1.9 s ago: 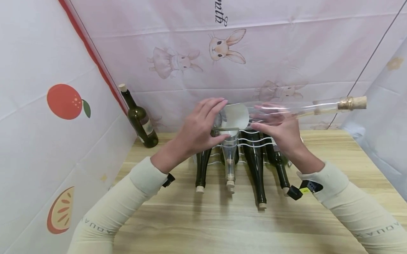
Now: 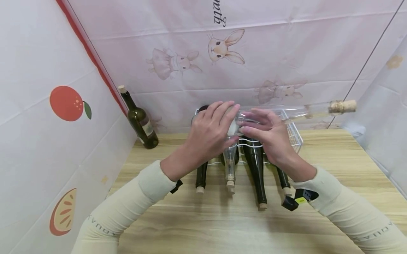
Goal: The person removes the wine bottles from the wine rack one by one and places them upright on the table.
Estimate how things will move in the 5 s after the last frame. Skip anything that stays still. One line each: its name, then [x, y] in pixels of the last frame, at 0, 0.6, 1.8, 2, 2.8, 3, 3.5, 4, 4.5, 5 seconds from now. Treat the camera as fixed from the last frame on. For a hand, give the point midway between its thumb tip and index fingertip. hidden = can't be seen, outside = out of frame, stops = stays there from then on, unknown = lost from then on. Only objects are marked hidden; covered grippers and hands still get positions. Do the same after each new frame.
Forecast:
clear glass bottle with pale label: [264, 117] [261, 117] [247, 103] [240, 101] [208, 92] [202, 92] [186, 96] [175, 107] [175, 113] [176, 115]
left hand: [235, 122] [234, 121] [217, 113] [212, 113] [191, 111] [187, 112] [177, 114] [172, 120] [175, 124] [177, 126]
right hand: [243, 121] [242, 121] [237, 122] [237, 124] [237, 133] [237, 136] [234, 142] [230, 143] [228, 145] [225, 144]

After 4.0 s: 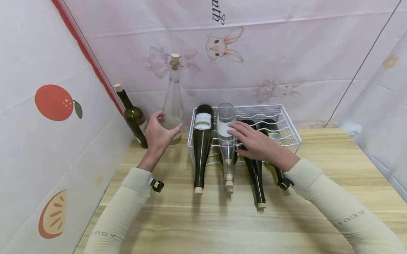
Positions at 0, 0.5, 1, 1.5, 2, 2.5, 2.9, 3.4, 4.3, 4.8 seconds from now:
clear glass bottle with pale label: [173, 106] [174, 113] [174, 114] [172, 117] stops
clear bottle with gold-trimmed label: [227, 143] [227, 143] [227, 143] [227, 145] [228, 146] [230, 148] [233, 151] [236, 148] [238, 143] [242, 142]
right hand: [229, 142] [227, 144] [223, 143] [221, 140] [221, 137] [221, 138] [222, 139] [225, 138] [225, 133] [230, 127]

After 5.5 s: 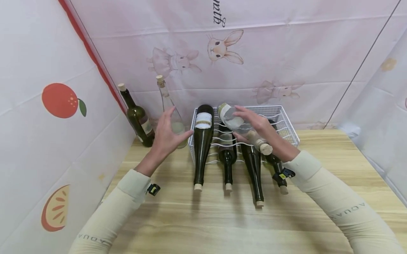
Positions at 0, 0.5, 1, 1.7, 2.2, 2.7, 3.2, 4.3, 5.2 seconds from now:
clear bottle with gold-trimmed label: [243, 128] [244, 126] [244, 124] [241, 121] [239, 123] [239, 126] [237, 128] [228, 130] [205, 124]
left hand: [182, 119] [191, 119] [197, 121] [202, 122] [206, 125] [210, 127] [213, 126] [204, 127] [186, 129]
right hand: [232, 124] [232, 123] [230, 121] [227, 120] [224, 123] [221, 124] [218, 126] [210, 128] [209, 131]

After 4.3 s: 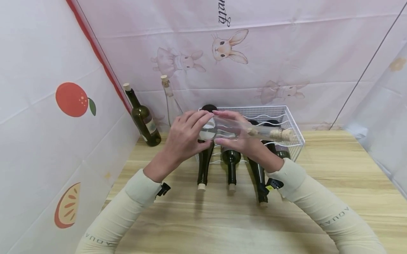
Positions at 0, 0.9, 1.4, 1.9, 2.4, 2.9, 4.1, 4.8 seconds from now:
clear bottle with gold-trimmed label: [232, 129] [208, 123] [189, 118] [173, 118] [154, 122] [144, 126] [139, 127] [140, 126]
tall dark bottle with white label: [205, 152] [205, 152] [205, 152] [205, 152] [205, 152] [205, 152] [200, 132] [199, 134]
left hand: [208, 126] [190, 128] [177, 128] [168, 130] [154, 133] [145, 136] [140, 136] [142, 134]
right hand: [214, 128] [213, 130] [212, 137] [207, 143] [207, 143] [204, 143] stops

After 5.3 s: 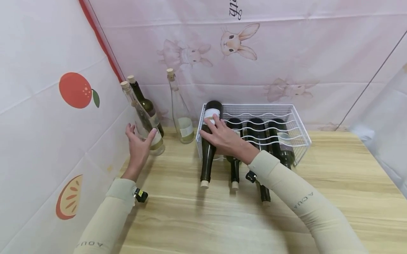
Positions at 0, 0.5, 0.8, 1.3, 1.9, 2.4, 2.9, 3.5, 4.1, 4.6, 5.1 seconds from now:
tall dark bottle with white label: [209, 139] [210, 139] [214, 137] [223, 130] [231, 124] [237, 118] [243, 114] [247, 112] [251, 112] stops
left hand: [140, 126] [139, 126] [139, 128] [141, 129] [154, 129] [170, 128] [183, 128] [196, 129] [210, 127] [217, 127] [221, 127]
right hand: [202, 138] [203, 139] [207, 136] [215, 134] [223, 119] [224, 114] [227, 111] [227, 110] [230, 109] [231, 110] [231, 113]

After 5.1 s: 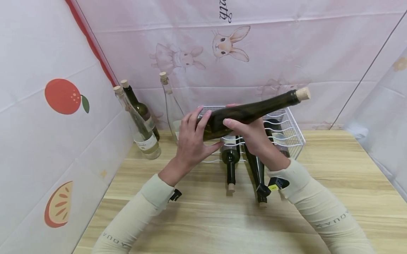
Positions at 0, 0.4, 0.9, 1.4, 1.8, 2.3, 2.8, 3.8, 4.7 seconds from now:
tall dark bottle with white label: [244, 115] [243, 116] [243, 119] [243, 120] [241, 121] [240, 124] [232, 123] [198, 114] [169, 123]
left hand: [214, 128] [216, 128] [218, 129] [218, 128] [218, 130] [218, 131] [210, 131] [183, 131] [171, 136]
right hand: [223, 114] [223, 116] [223, 118] [225, 119] [224, 120] [222, 128] [232, 134] [278, 127] [298, 127]

